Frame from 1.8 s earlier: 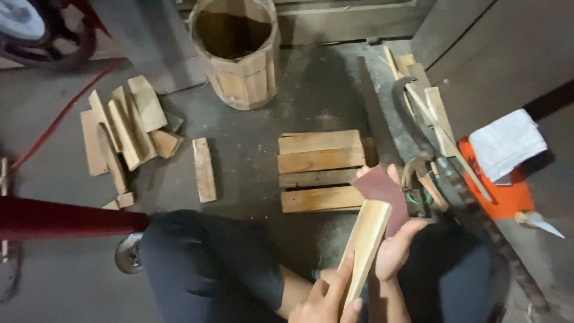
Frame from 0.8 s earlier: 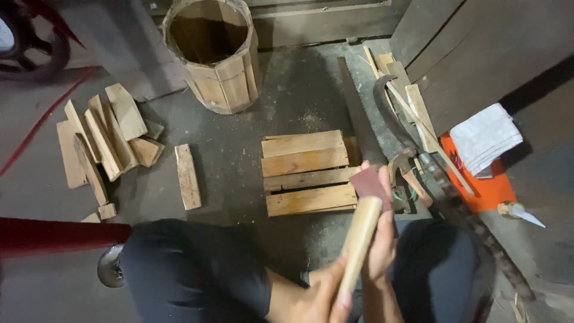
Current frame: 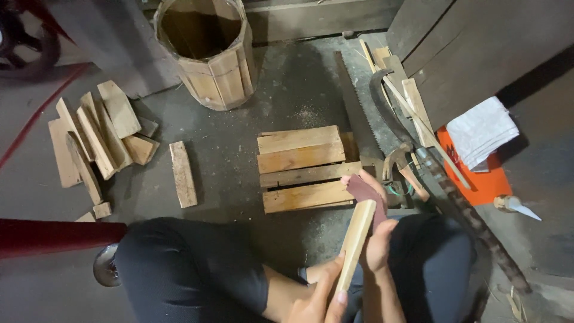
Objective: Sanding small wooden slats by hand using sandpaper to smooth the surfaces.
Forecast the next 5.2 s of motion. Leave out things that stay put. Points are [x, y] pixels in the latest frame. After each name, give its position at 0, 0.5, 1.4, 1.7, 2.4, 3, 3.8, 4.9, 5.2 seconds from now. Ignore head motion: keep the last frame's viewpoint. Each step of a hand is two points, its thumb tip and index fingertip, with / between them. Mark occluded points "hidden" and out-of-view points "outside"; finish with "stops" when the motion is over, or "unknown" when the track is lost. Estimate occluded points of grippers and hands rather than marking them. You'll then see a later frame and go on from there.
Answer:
light wooden slat: [352, 249] [348, 246] [357, 261] [361, 263] [356, 245] [357, 249] [337, 229] [348, 250] [349, 259]
maroon sandpaper sheet: [368, 194] [365, 197] [374, 209] [372, 205] [360, 189] [363, 190] [346, 181] [353, 194] [355, 200]
left hand: [340, 295]/[336, 258] [325, 288]/[335, 263] [346, 305]/[338, 270] [358, 310]/[344, 270] [349, 293]/[339, 255] [348, 296]/[338, 257] [321, 274]/[324, 246] [340, 296]/[335, 264] [341, 304]/[333, 269]
right hand: [396, 227]/[360, 175] [387, 233]/[348, 179] [401, 210]/[349, 199] [404, 211]/[371, 193] [383, 217]/[360, 181] [381, 212]/[358, 178] [356, 197]/[342, 164] [368, 208]/[351, 175] [373, 213]/[349, 180]

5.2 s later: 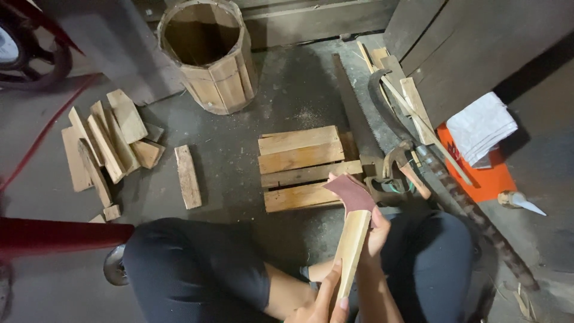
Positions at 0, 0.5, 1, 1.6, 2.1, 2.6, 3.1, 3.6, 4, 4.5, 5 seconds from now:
light wooden slat: [349, 255] [341, 247] [334, 244] [328, 247] [328, 251] [331, 256] [341, 249] [343, 250] [323, 246] [327, 271] [316, 253]
maroon sandpaper sheet: [352, 196] [352, 209] [352, 202] [335, 204] [338, 211] [341, 212] [347, 209] [347, 211] [340, 205] [356, 236] [356, 225]
left hand: [341, 299]/[333, 265] [325, 283]/[326, 259] [316, 279]/[323, 257] [311, 281]/[315, 260] [309, 286]/[314, 264] [314, 293]/[314, 266] [323, 290]/[324, 262] [323, 285]/[328, 263] [300, 280]/[310, 258] [292, 297]/[312, 281] [284, 285]/[302, 271]
right hand: [370, 208]/[346, 176] [380, 202]/[334, 216] [385, 195]/[329, 197] [364, 197]/[321, 206] [355, 201]/[324, 221] [357, 200]/[322, 220] [365, 196]/[334, 217] [363, 197]/[338, 217] [366, 198]/[335, 199] [369, 248]/[341, 233] [367, 236]/[329, 209]

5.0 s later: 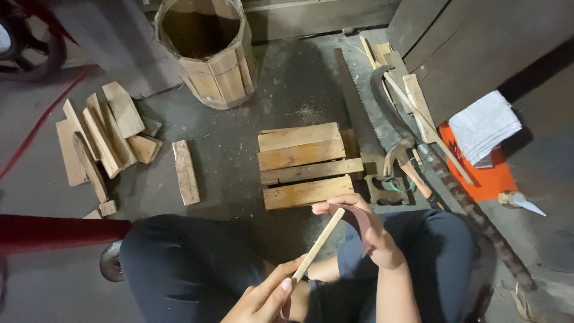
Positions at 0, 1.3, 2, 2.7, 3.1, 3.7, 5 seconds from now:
light wooden slat: [317, 248] [325, 237] [330, 232] [323, 235] [323, 228] [343, 231] [283, 229]
maroon sandpaper sheet: [358, 220] [344, 211] [345, 208] [343, 213] [342, 209] [360, 203] [359, 203]
left hand: [285, 279]/[302, 265] [309, 274]/[313, 250] [314, 266]/[319, 247] [306, 267]/[314, 248] [308, 258]/[314, 241] [326, 266]/[330, 247] [270, 240]/[283, 230]
right hand: [369, 231]/[331, 203] [351, 203]/[328, 194] [353, 199]/[333, 190] [352, 200]/[329, 194] [353, 200]/[329, 191] [379, 194]/[345, 189] [389, 185]/[356, 167]

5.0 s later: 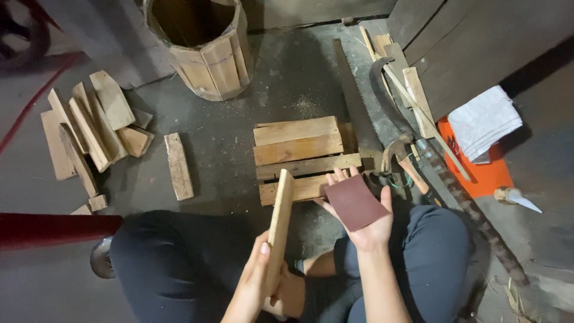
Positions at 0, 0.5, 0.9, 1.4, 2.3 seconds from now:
light wooden slat: [278, 230] [280, 208] [295, 226] [318, 219] [329, 225]
maroon sandpaper sheet: [355, 203] [352, 197] [345, 208] [340, 196] [340, 181]
left hand: [264, 242]/[278, 231] [259, 216]/[284, 210] [279, 237]/[297, 224] [314, 256]/[305, 225] [324, 260]/[319, 233]
right hand: [386, 185]/[353, 166] [380, 181]/[349, 167] [372, 190]/[339, 179] [366, 192]/[328, 173] [350, 201]/[341, 181]

